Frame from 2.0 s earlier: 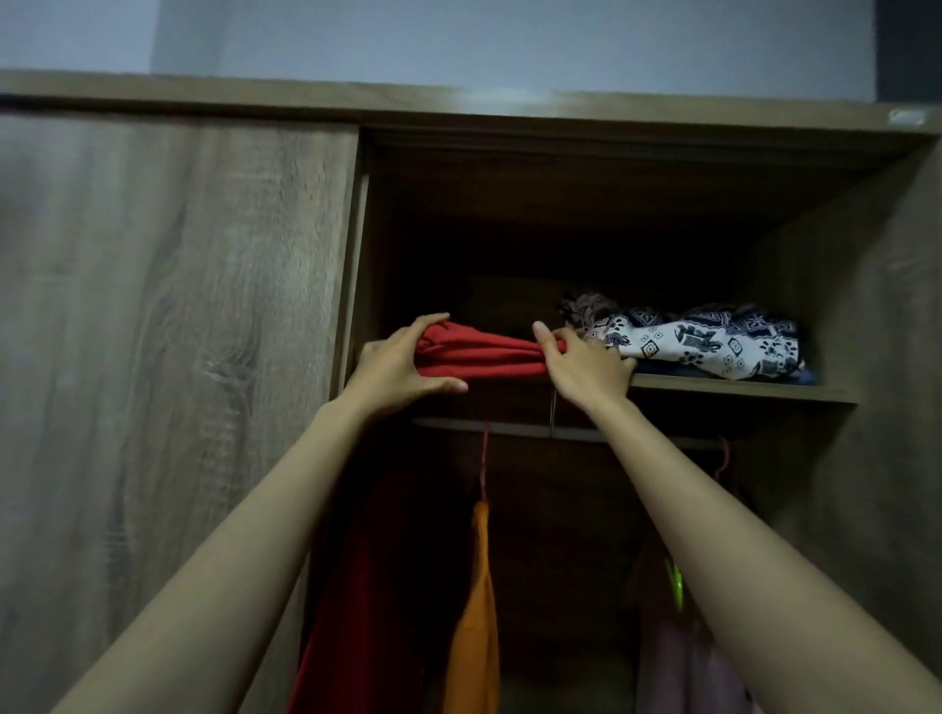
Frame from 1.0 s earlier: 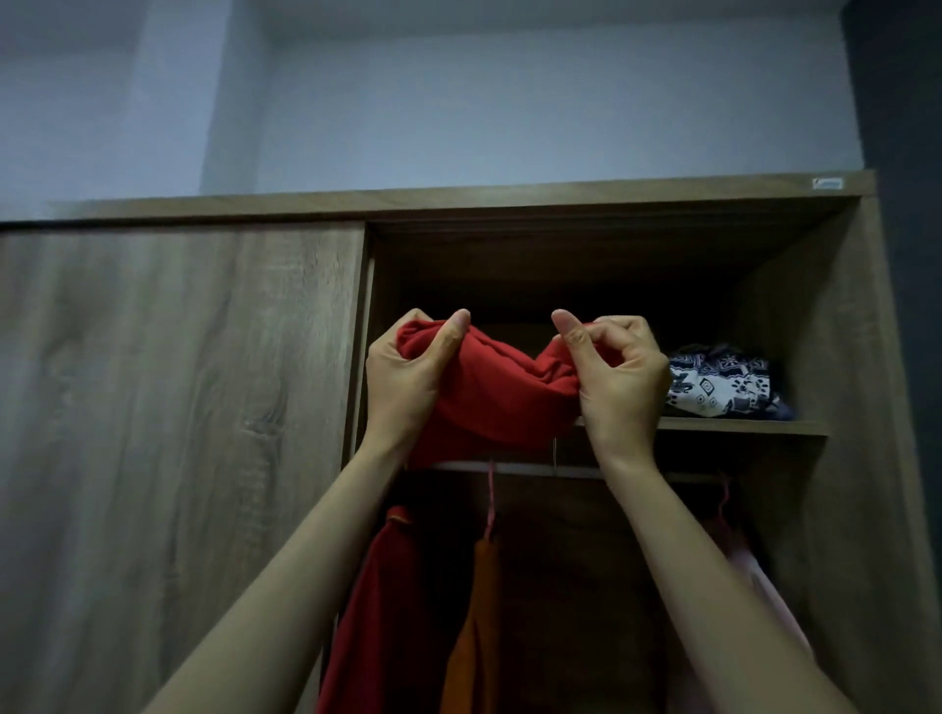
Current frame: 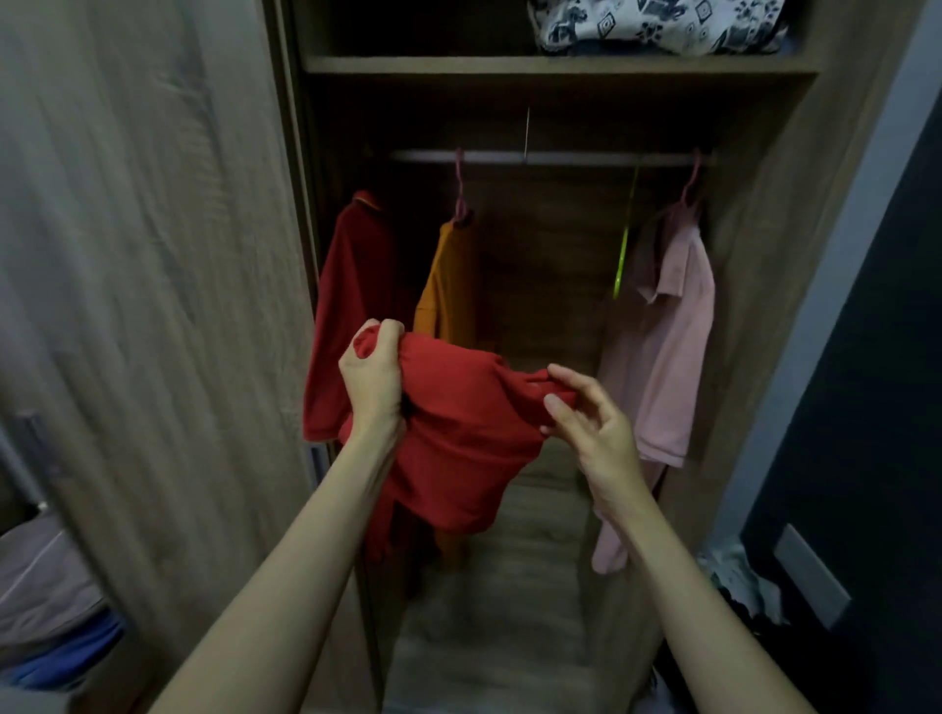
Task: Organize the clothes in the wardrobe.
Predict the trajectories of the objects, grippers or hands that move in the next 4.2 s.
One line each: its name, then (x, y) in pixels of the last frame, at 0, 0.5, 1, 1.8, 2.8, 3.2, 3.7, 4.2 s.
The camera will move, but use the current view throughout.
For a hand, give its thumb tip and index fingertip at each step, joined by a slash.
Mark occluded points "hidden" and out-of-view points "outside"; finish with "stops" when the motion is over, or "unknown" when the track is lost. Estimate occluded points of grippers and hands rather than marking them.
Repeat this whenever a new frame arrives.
red polo shirt with white trim: (456, 427) (445, 448) (456, 451) (548, 536) (533, 502) (530, 517) (515, 503) (535, 498)
right hand: (547, 401)/(549, 370) (488, 459)/(495, 449) (518, 435)/(515, 434) (534, 348)/(551, 370) (540, 336)/(531, 336) (554, 345)/(546, 352) (606, 320)/(584, 330) (633, 306)/(610, 309)

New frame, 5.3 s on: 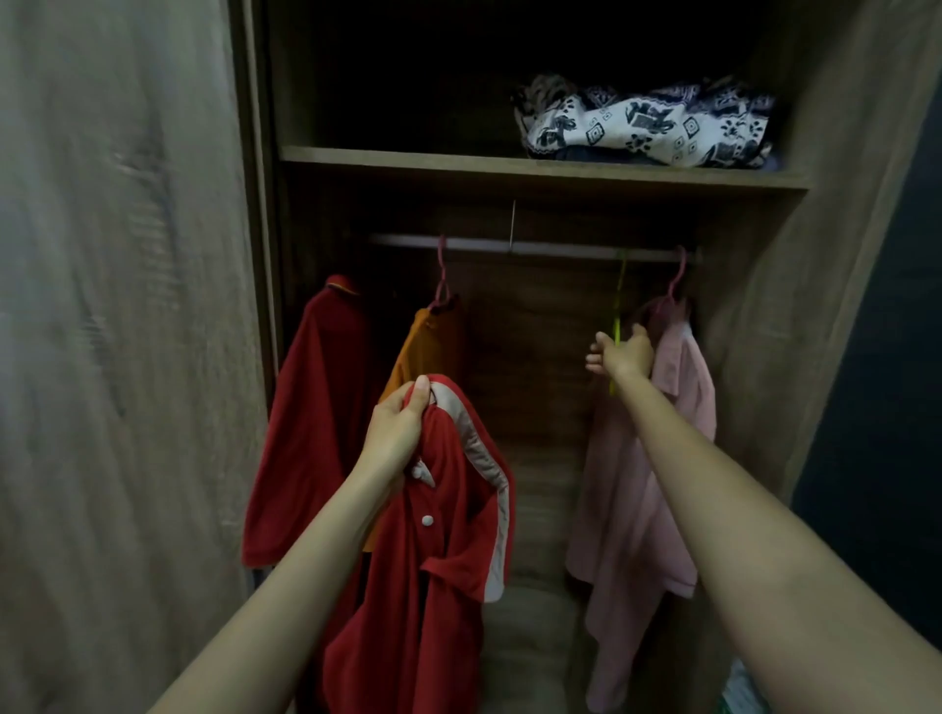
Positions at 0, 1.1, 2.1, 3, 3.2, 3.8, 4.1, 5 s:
red polo shirt with white trim: (424, 559) (373, 636) (373, 687) (462, 639) (475, 635) (412, 627) (400, 604) (455, 625)
lime green plastic hanger: (617, 336) (593, 459) (550, 499) (571, 479) (579, 467) (533, 410) (467, 402) (446, 414)
left hand: (427, 377)/(449, 397) (392, 383)/(392, 411) (489, 382)/(473, 392) (532, 388)/(522, 379) (535, 378)/(531, 374) (500, 339)/(494, 340) (432, 344)/(433, 345) (405, 376)/(408, 369)
right hand: (601, 339)/(625, 328) (728, 511)/(681, 492) (698, 545)/(640, 512) (712, 543)/(648, 503) (733, 527)/(668, 493) (545, 548)/(579, 566) (563, 534)/(557, 541) (622, 432)/(631, 390)

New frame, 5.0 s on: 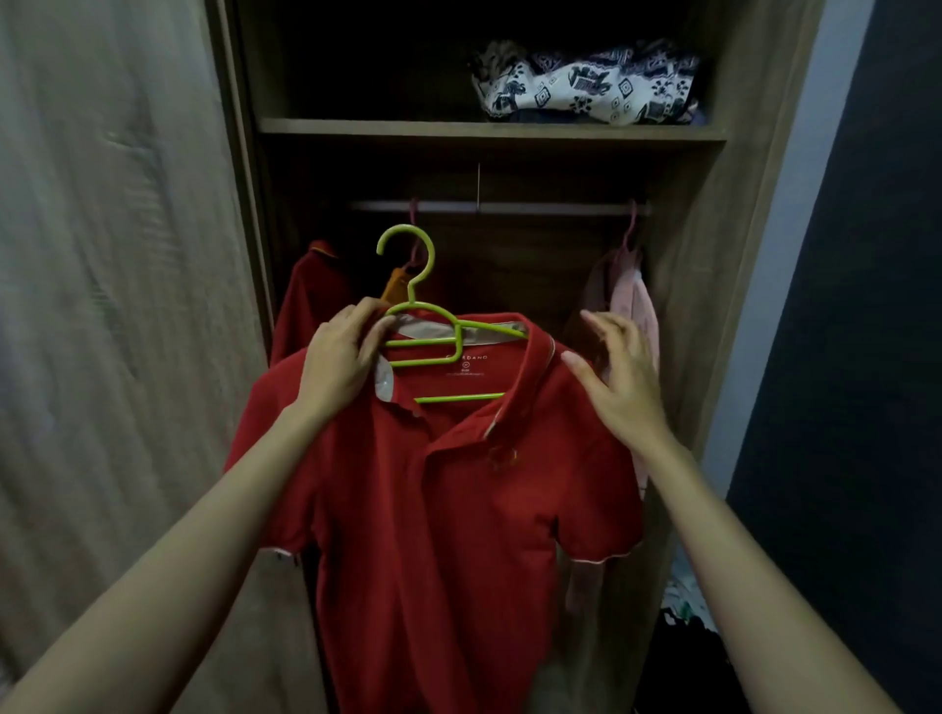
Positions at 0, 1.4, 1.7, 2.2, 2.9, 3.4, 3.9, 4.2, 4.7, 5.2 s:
red polo shirt with white trim: (442, 515) (619, 534) (551, 499) (478, 424) (466, 401) (485, 406) (477, 389) stops
lime green plastic hanger: (424, 347) (633, 343) (542, 333) (474, 250) (444, 240) (454, 249) (457, 251) (457, 251) hidden hidden
wooden sliding wardrobe door: (130, 353) (130, 353) (130, 353) (130, 353) (130, 353) (130, 353) (130, 353) (130, 353) (130, 353) (18, 382)
left hand: (388, 319)/(389, 314) (434, 337)/(434, 314) (358, 325)/(351, 288) (288, 293)/(244, 246) (272, 297)/(236, 246) (272, 296)/(236, 246) (265, 317)/(239, 262) (256, 352)/(236, 306) (237, 422)/(221, 373) (245, 427)/(224, 376)
right hand: (569, 353)/(578, 320) (729, 363)/(716, 373) (593, 366)/(588, 373) (495, 282)/(487, 297) (460, 266)/(452, 283) (472, 289)/(476, 287) (456, 356)/(474, 331) (377, 431)/(393, 400) (271, 527)/(294, 527) (282, 527)/(314, 522)

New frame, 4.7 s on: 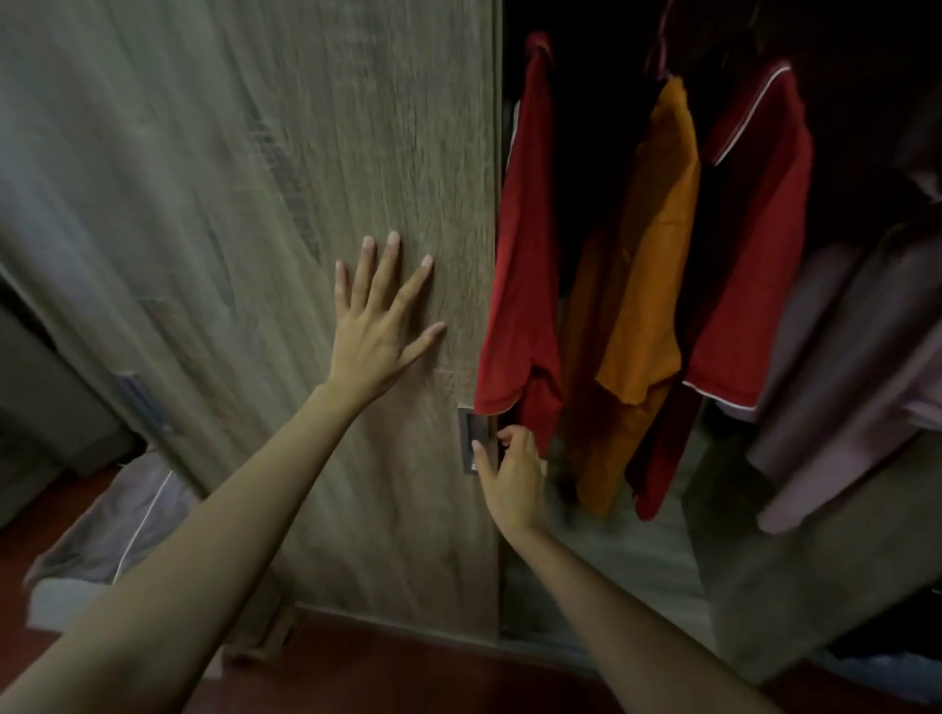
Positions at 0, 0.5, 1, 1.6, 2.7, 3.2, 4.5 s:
wooden sliding wardrobe door: (294, 272) (304, 278) (368, 277) (511, 286) (763, 309) (811, 323) (830, 310)
left hand: (440, 319)/(419, 253) (448, 326)/(426, 258) (512, 342)/(512, 281) (660, 357)/(690, 295) (912, 391)/outside outside outside
right hand: (479, 441)/(495, 439) (483, 438)/(513, 433) (549, 445)/(584, 444) (685, 459)/(746, 469) (923, 488)/outside outside outside

